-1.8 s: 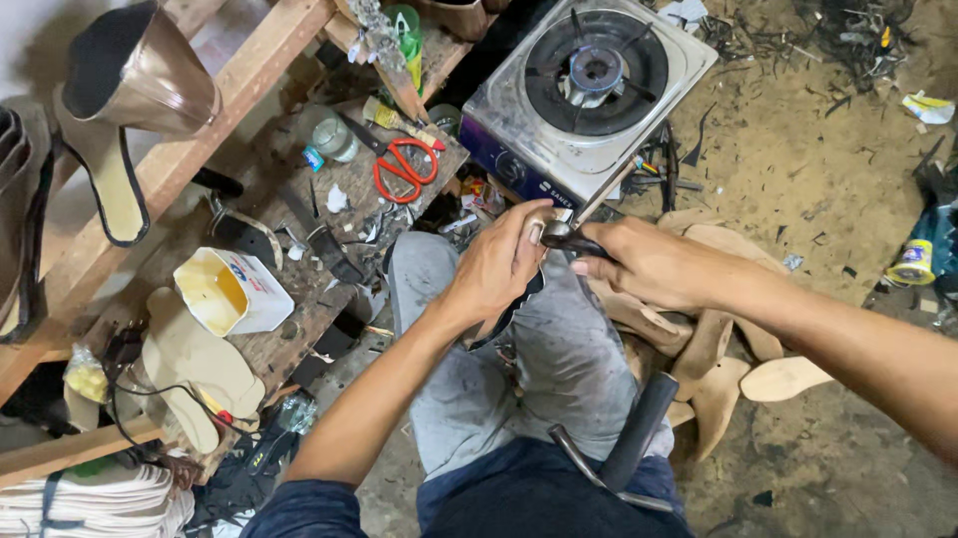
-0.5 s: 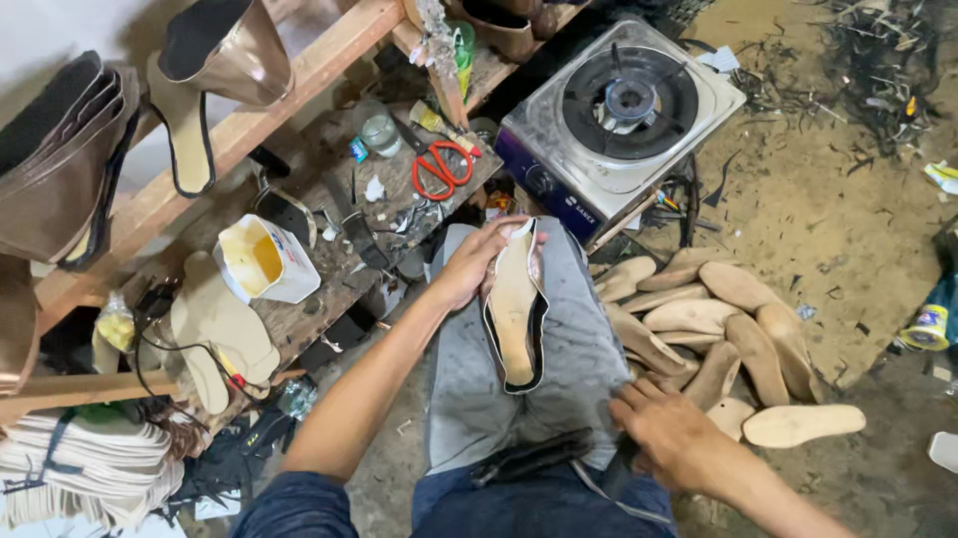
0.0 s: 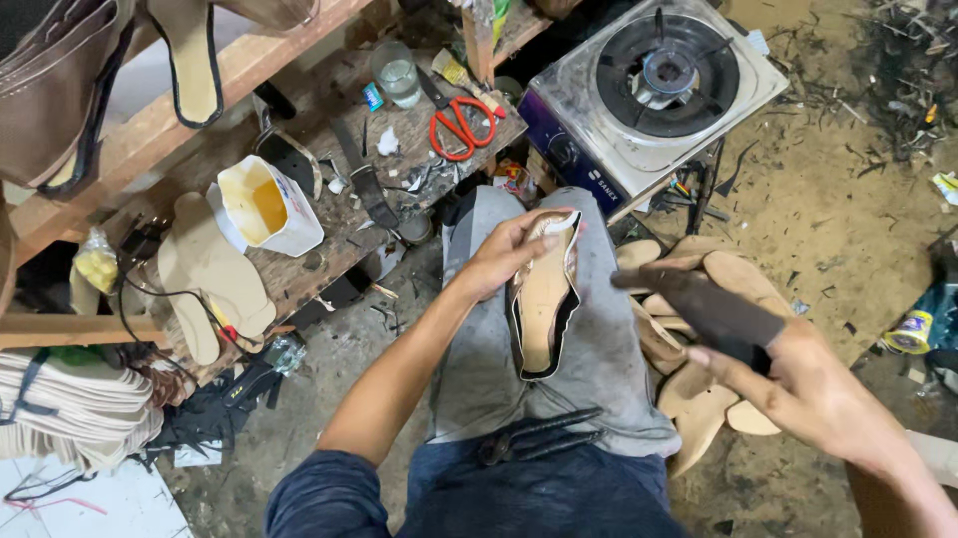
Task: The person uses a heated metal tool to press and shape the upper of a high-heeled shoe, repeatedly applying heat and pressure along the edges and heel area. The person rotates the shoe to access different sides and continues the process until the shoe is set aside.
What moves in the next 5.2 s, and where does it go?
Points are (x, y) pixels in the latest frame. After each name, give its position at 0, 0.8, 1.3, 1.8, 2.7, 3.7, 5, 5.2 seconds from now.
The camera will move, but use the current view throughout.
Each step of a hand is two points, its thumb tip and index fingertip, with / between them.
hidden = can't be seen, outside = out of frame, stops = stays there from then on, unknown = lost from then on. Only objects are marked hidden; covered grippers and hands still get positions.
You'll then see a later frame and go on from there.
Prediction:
bronze shoe on a wooden last: (542, 296) (541, 308) (547, 313) (544, 313) (541, 327) (539, 240) (509, 300) (516, 289)
black-handled cobbler's hammer: (718, 321) (614, 237) (673, 330) (588, 297) (588, 272) (605, 432) stops
left hand: (554, 244)/(570, 218) (557, 262)/(560, 226) (505, 214)/(573, 222) (501, 209)/(570, 224) (506, 211)/(570, 228) (544, 256)/(535, 200) (517, 271)/(503, 232) (510, 248)/(505, 212)
right hand: (711, 368)/(710, 346) (590, 272)/(598, 239) (607, 326)/(607, 308) (583, 314)/(600, 296) (574, 298)/(585, 278) (539, 247)/(564, 208) (528, 266)/(537, 256) (575, 270)/(580, 219)

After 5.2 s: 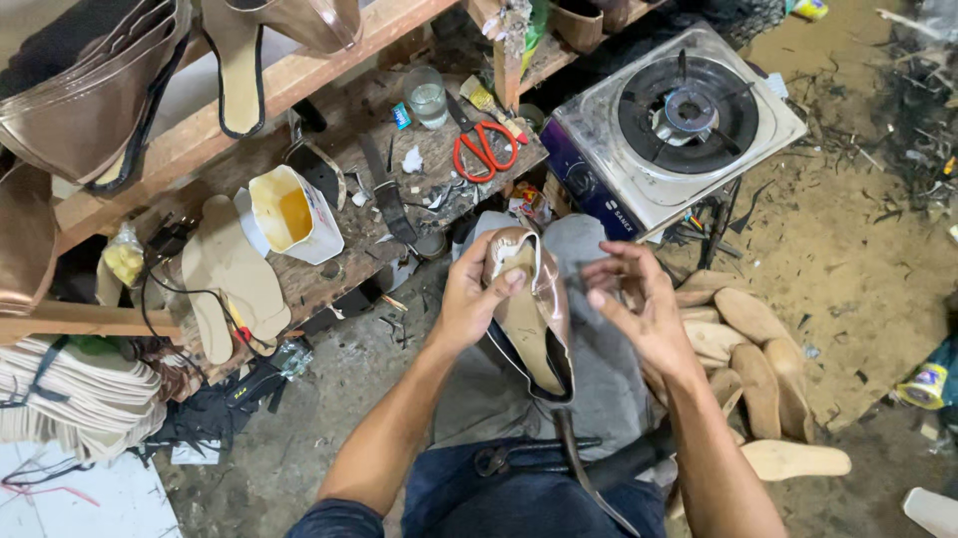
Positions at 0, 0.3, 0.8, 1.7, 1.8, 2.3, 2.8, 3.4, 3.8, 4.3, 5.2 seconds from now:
bronze shoe on a wooden last: (530, 314) (625, 262) (788, 75) (752, 80) (710, 139) (532, 290) (526, 226) (515, 249) (518, 257) (524, 240) (511, 232)
black-handled metal pincers: (533, 454) (533, 454) (533, 454) (533, 454) (533, 454) (533, 454) (499, 464) (594, 343) (590, 326) (577, 279) (546, 235)
left hand: (526, 273)/(524, 238) (527, 226)/(545, 182) (530, 285)/(540, 269) (524, 287)/(533, 268) (521, 274)/(530, 254) (503, 239)/(506, 194) (531, 207)/(511, 167) (522, 248)/(510, 202) (529, 274)/(528, 222) (535, 250)/(534, 196) (525, 229)/(502, 176)
right hand: (589, 299)/(597, 249) (668, 313)/(604, 281) (791, 111)/(752, 78) (754, 135)/(748, 81) (726, 155)/(730, 124) (576, 335)/(545, 340) (512, 478)/(517, 464) (584, 348)/(589, 343) (583, 314)/(561, 311) (549, 285)/(562, 291) (552, 265)/(571, 248)

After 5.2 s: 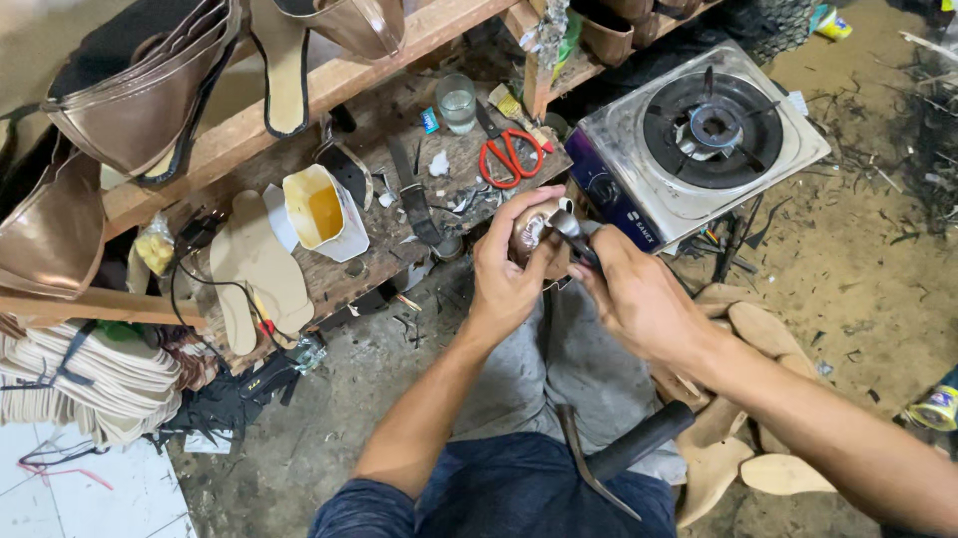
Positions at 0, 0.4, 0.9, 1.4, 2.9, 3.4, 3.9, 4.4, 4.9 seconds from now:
bronze shoe on a wooden last: (539, 239) (546, 234) (565, 245) (549, 241) (545, 261) (536, 260) (540, 252) (547, 272) (535, 263)
black-handled metal pincers: (578, 244) (618, 283) (603, 243) (581, 231) (568, 264) (580, 271) (582, 232) (588, 295) (556, 285)
left hand: (552, 238)/(534, 185) (555, 244)/(552, 195) (577, 250)/(573, 202) (564, 239)/(554, 192) (532, 245)/(513, 170) (515, 247)/(515, 167) (524, 254)/(520, 178) (536, 263)/(534, 189) (522, 261)/(509, 186)
right hand: (578, 273)/(597, 258) (598, 276)/(579, 275) (646, 290)/(636, 263) (637, 271)/(623, 249) (576, 288)/(591, 268) (565, 305)/(575, 288) (564, 243)/(577, 227) (580, 328)/(567, 306) (566, 298)/(577, 269)

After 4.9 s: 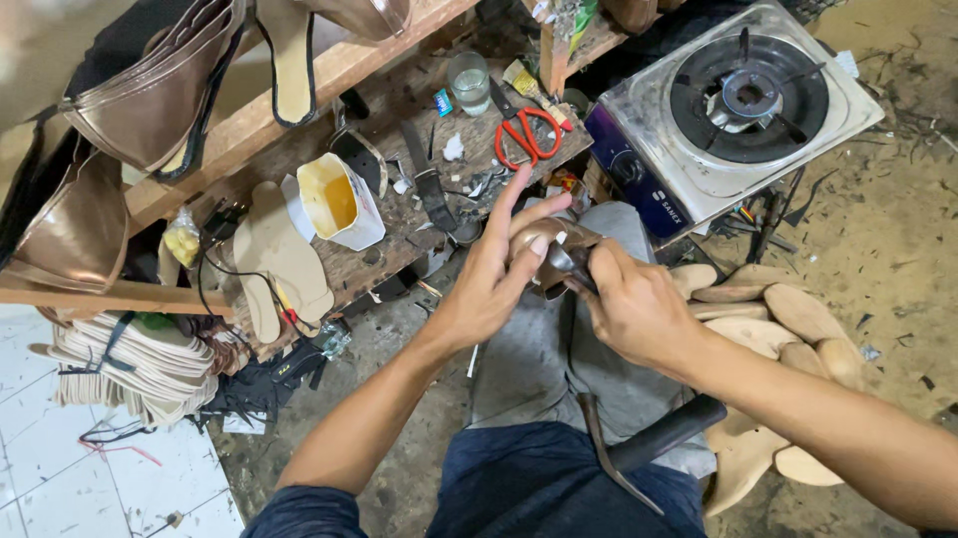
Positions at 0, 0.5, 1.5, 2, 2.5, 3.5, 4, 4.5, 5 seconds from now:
bronze shoe on a wooden last: (551, 248) (558, 257) (552, 257) (525, 260) (556, 265) (546, 265) (544, 267) (538, 271) (529, 268)
black-handled metal pincers: (575, 271) (581, 267) (551, 291) (557, 262) (563, 301) (539, 319) (532, 322) (528, 326) (504, 326)
left hand: (537, 246)/(522, 167) (537, 256)/(534, 173) (519, 257)/(515, 183) (529, 269)/(524, 194) (529, 280)/(528, 204) (519, 284)/(513, 222) (514, 295)/(510, 229) (504, 298)/(501, 240) (492, 297)/(499, 262)
right hand: (586, 284)/(597, 253) (597, 300)/(610, 276) (596, 322)/(586, 301) (540, 270)/(560, 256) (612, 341)/(587, 313) (560, 334)/(562, 318) (538, 342)/(558, 332) (523, 342)/(537, 324) (502, 352)/(520, 334)

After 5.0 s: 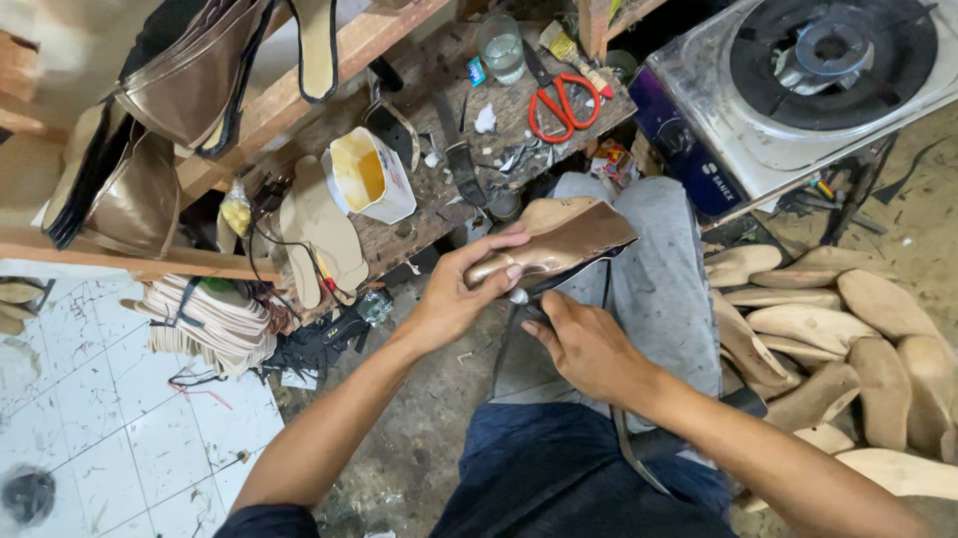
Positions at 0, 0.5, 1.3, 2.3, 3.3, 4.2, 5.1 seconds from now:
bronze shoe on a wooden last: (557, 245) (573, 267) (606, 293) (608, 297) (615, 294) (616, 294) (563, 239)
black-handled metal pincers: (530, 305) (570, 413) stops
black-handled cobbler's hammer: (659, 442) (657, 448) (681, 277) (673, 249) (732, 319) (820, 390) (709, 259)
left hand: (517, 274)/(526, 238) (553, 245)/(560, 207) (619, 166)/(648, 210) (609, 180)/(646, 223) (609, 172)/(645, 213) (605, 171)/(640, 211) (577, 240)/(579, 183)
right hand: (527, 331)/(547, 314) (709, 438)/(675, 397) (661, 311)/(679, 296) (652, 295)/(668, 307) (691, 308)/(688, 321) (727, 340)/(738, 311) (693, 310)/(722, 268)

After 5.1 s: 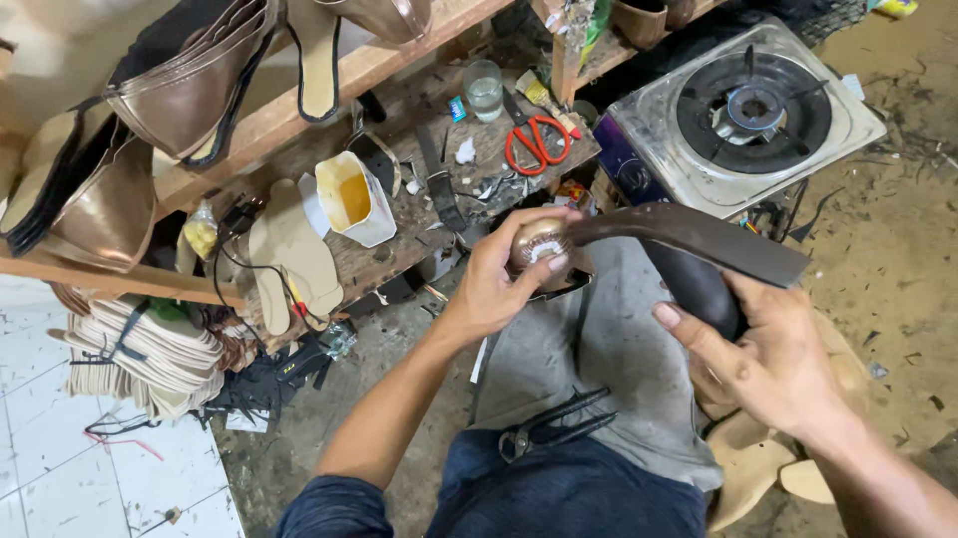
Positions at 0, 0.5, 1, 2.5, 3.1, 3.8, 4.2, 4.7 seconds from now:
bronze shoe on a wooden last: (548, 257) (546, 267) (530, 269) (517, 263) (532, 243) (555, 229) (561, 229) (571, 231)
black-handled cobbler's hammer: (689, 262) (640, 247) (617, 242) (839, 265) (671, 256) (593, 228) (626, 185) (638, 114)
left hand: (561, 259)/(562, 207) (549, 270)/(543, 227) (521, 272)/(509, 231) (508, 259)/(498, 222) (525, 235)/(516, 197) (558, 191)/(552, 147) (572, 186)/(565, 145) (580, 196)/(571, 145)
right hand: (666, 318)/(688, 280) (625, 301)/(625, 244) (605, 294)/(620, 302) (810, 285)/(750, 274) (612, 282)/(608, 295) (593, 257)/(611, 227) (612, 214)/(622, 184) (625, 168)/(645, 129)

